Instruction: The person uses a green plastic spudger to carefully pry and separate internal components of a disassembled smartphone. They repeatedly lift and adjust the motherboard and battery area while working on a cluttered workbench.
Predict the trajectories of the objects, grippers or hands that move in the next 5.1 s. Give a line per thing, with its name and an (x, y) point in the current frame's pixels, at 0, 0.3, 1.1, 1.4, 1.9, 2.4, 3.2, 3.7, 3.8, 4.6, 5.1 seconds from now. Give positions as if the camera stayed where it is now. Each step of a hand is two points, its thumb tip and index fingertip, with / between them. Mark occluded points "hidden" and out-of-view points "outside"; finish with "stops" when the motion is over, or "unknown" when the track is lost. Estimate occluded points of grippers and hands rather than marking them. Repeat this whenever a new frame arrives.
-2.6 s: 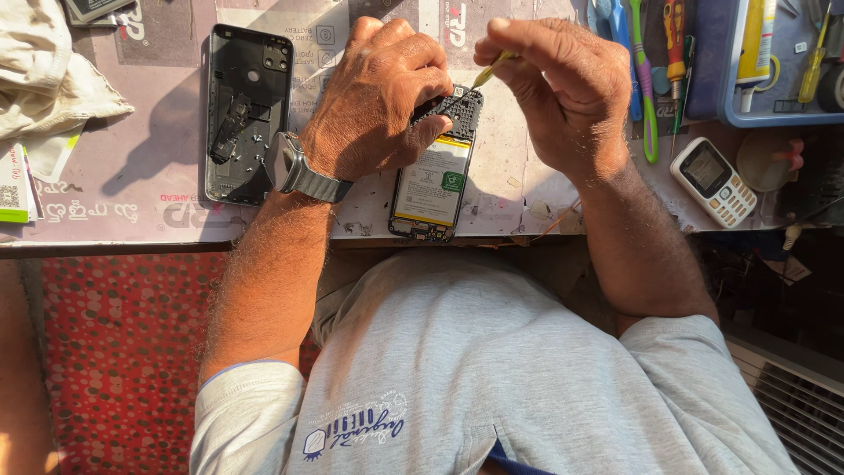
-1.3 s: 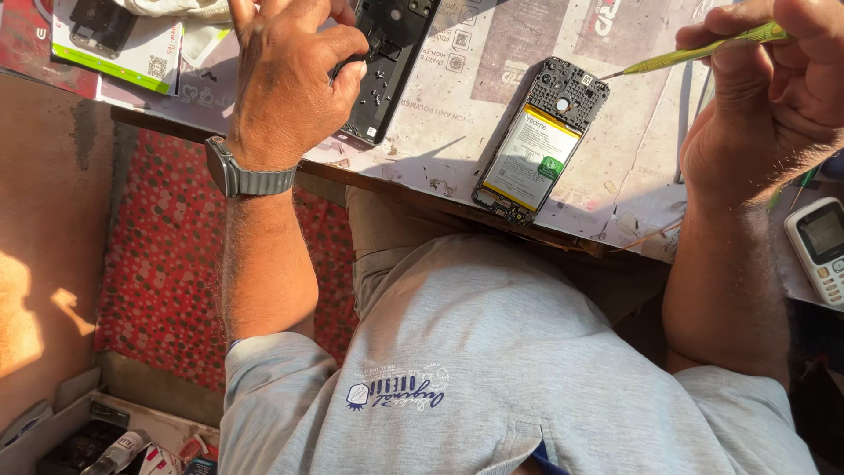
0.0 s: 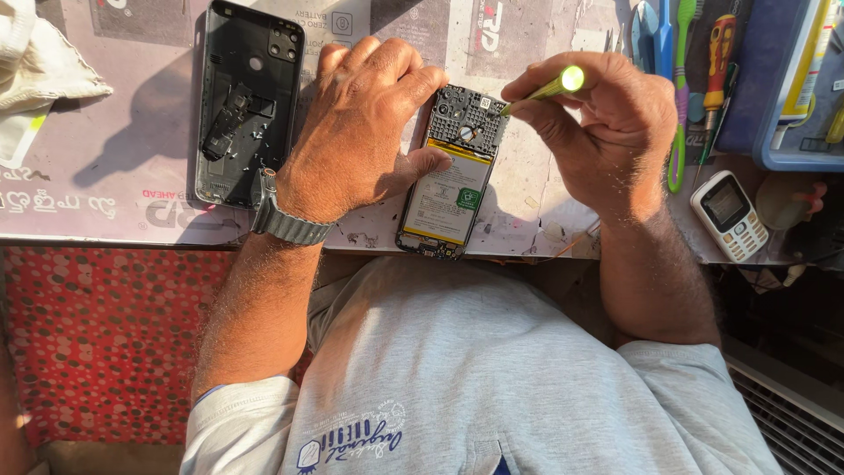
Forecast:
opened smartphone with exposed battery: (452, 172) (455, 177) (455, 176) (453, 177) (455, 176) (453, 178) (453, 183) (445, 195) (448, 197) (463, 208) (449, 214)
yellow-green precision screwdriver: (545, 91) (579, 107) (518, 200) (494, 220) (491, 211) (493, 215) (566, 158) (511, 168) (515, 168) (587, 114) (587, 114)
left hand: (447, 169)/(445, 77) (453, 177)/(453, 86) (447, 169)/(449, 87) (446, 168)/(453, 86) (446, 169)/(452, 89) (446, 172)/(450, 89) (449, 191)/(421, 87) (405, 260)/(431, 212) (398, 248)/(428, 217) (427, 253)/(443, 241) (437, 233)/(444, 163)
right hand: (513, 102)/(536, 63) (543, 123)/(581, 92) (500, 205)/(529, 198) (479, 219)/(479, 206) (480, 218)/(469, 195) (481, 215)/(473, 197) (532, 164)/(545, 143) (496, 163)/(496, 144) (495, 162)/(501, 153) (495, 233)/(471, 188) (462, 233)/(449, 203)

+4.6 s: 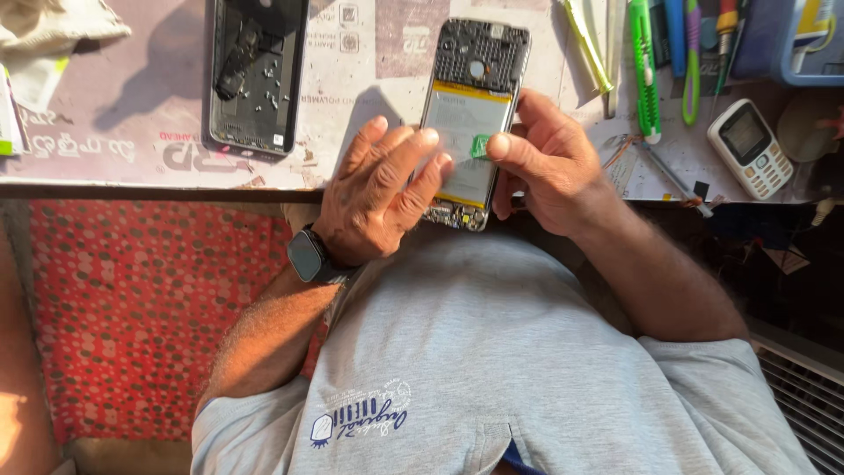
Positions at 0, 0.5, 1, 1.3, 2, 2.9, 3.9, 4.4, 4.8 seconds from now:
opened smartphone with exposed battery: (470, 125) (455, 127) (458, 125) (459, 123) (458, 122) (454, 121) (443, 98) (451, 98) (460, 97)
green utility knife with white end: (644, 69) (644, 69) (644, 69) (644, 69) (644, 69) (644, 69) (644, 69) (644, 69) (659, 49)
left hand: (435, 180)/(449, 155) (441, 136)/(446, 61) (444, 135)/(452, 76) (443, 132)/(451, 66) (440, 132)/(449, 66) (442, 131)/(451, 76) (444, 84)/(440, 47) (452, 85)/(446, 53) (457, 84)/(452, 49)
right hand: (500, 141)/(478, 107) (470, 151)/(456, 126) (471, 144)/(453, 110) (473, 142)/(455, 109) (475, 140)/(454, 113) (474, 140)/(453, 112) (746, 66)/(765, 53) (651, 78)/(673, 51) (647, 74)/(666, 54)

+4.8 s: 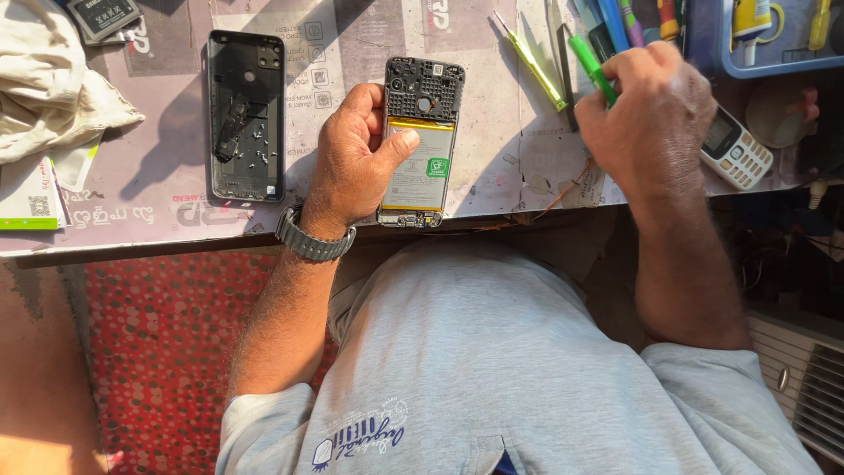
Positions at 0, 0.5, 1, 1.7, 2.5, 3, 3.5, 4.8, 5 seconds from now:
green utility knife with white end: (595, 71) (563, 117) (562, 71) (548, 72) (550, 73) (556, 67) (563, 66) (491, 182) (485, 184)
left hand: (414, 133)/(406, 103) (423, 127)/(403, 89) (427, 122)/(413, 62) (432, 122)/(438, 66) (442, 124)/(438, 58) (451, 124)/(449, 69) (447, 120)/(451, 67) (414, 109)/(433, 65) (426, 114)/(437, 62)
right hand: (599, 91)/(612, 71) (569, 128)/(545, 97) (545, 85)/(535, 67) (528, 85)/(520, 61) (537, 78)/(523, 59) (542, 70)/(525, 58) (544, 69)/(523, 64) (478, 192)/(463, 164) (476, 192)/(462, 169)

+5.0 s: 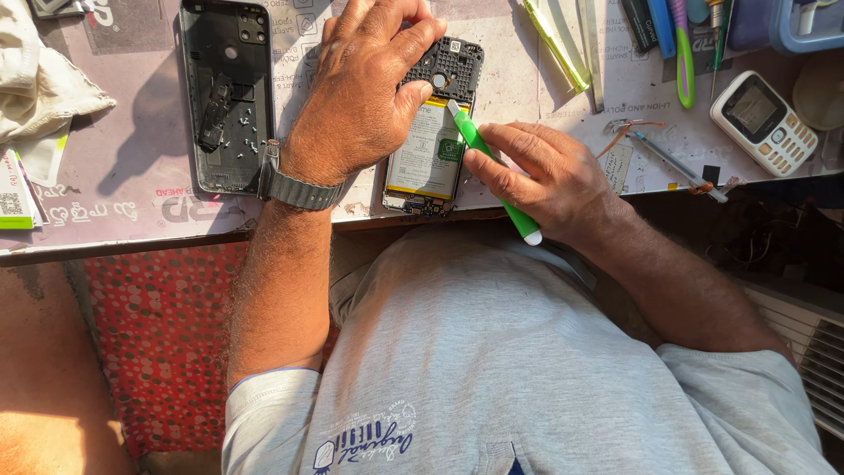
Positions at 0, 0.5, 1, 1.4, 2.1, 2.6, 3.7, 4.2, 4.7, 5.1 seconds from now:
yellow-green precision screwdriver: (554, 42) (554, 42) (554, 42) (554, 42) (554, 42) (554, 42) (526, 47) (471, 43) (463, 47) (425, 69)
green utility knife with white end: (494, 173) (490, 174) (490, 172) (491, 171) (508, 180) (543, 139) hidden (617, 7) stops
left hand: (427, 91)/(439, 31) (433, 99)/(442, 33) (441, 103)/(442, 31) (441, 104)/(442, 29) (424, 133)/(375, 37) (416, 142)/(374, 87) (436, 134)/(396, 106) (434, 140)/(398, 101) stops
right hand: (481, 178)/(468, 154) (479, 176)/(468, 157) (486, 172)/(471, 156) (482, 171)/(469, 156) (485, 178)/(471, 167) (507, 130)/(497, 118) (518, 63)/(503, 31) (446, 70)/outside (444, 70)/outside (409, 94)/(404, 36)

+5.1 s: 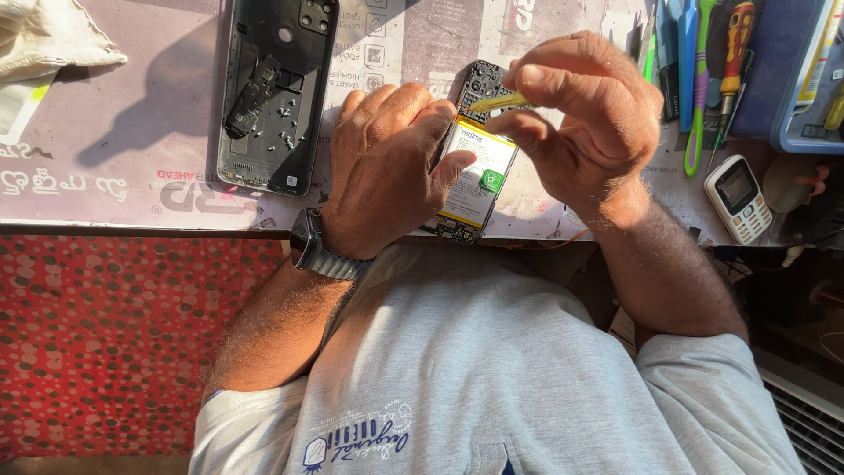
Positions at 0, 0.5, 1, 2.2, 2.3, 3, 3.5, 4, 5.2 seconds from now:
yellow-green precision screwdriver: (501, 100) (498, 95) hidden hidden hidden (486, 79) (495, 71) (488, 84) (505, 81)
left hand: (478, 162)/(450, 117) (468, 153)/(444, 115) (478, 143)/(456, 99) (477, 152)/(455, 112) (478, 149)/(457, 109) (472, 148)/(448, 102) (472, 142)/(448, 92) (469, 141)/(446, 96) (469, 120)/(449, 101)
right hand: (488, 124)/(519, 73) (490, 115)/(507, 65) (503, 83)/(509, 33) (509, 99)/(514, 62) (506, 112)/(516, 68) (496, 92)/(503, 56) (507, 80)/(505, 41) (490, 109)/(498, 64) (532, 84)/(551, 44)

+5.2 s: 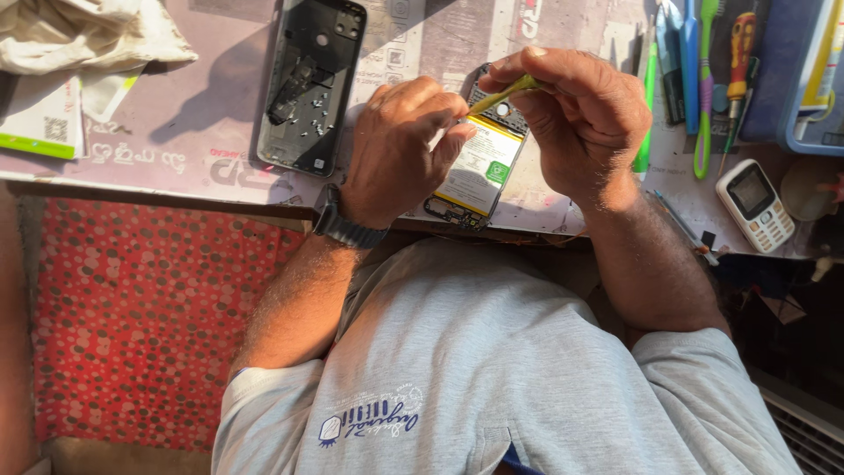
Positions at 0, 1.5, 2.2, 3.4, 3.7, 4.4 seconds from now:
yellow-green precision screwdriver: (501, 94) (580, 70) stops
green utility knife with white end: (648, 99) (648, 99) (624, 114) (524, 191) (519, 194) (515, 197)
left hand: (475, 133)/(458, 117) (477, 115)/(488, 81) (475, 108)/(495, 66) (460, 95)/(480, 79) (458, 98)/(488, 52) (472, 121)/(493, 57)
right hand: (524, 95)/(534, 58) (639, 141)/(657, 118) (626, 125)/(630, 74) (509, 197)/(496, 177) (500, 203)/(492, 182) (508, 212)/(489, 184)

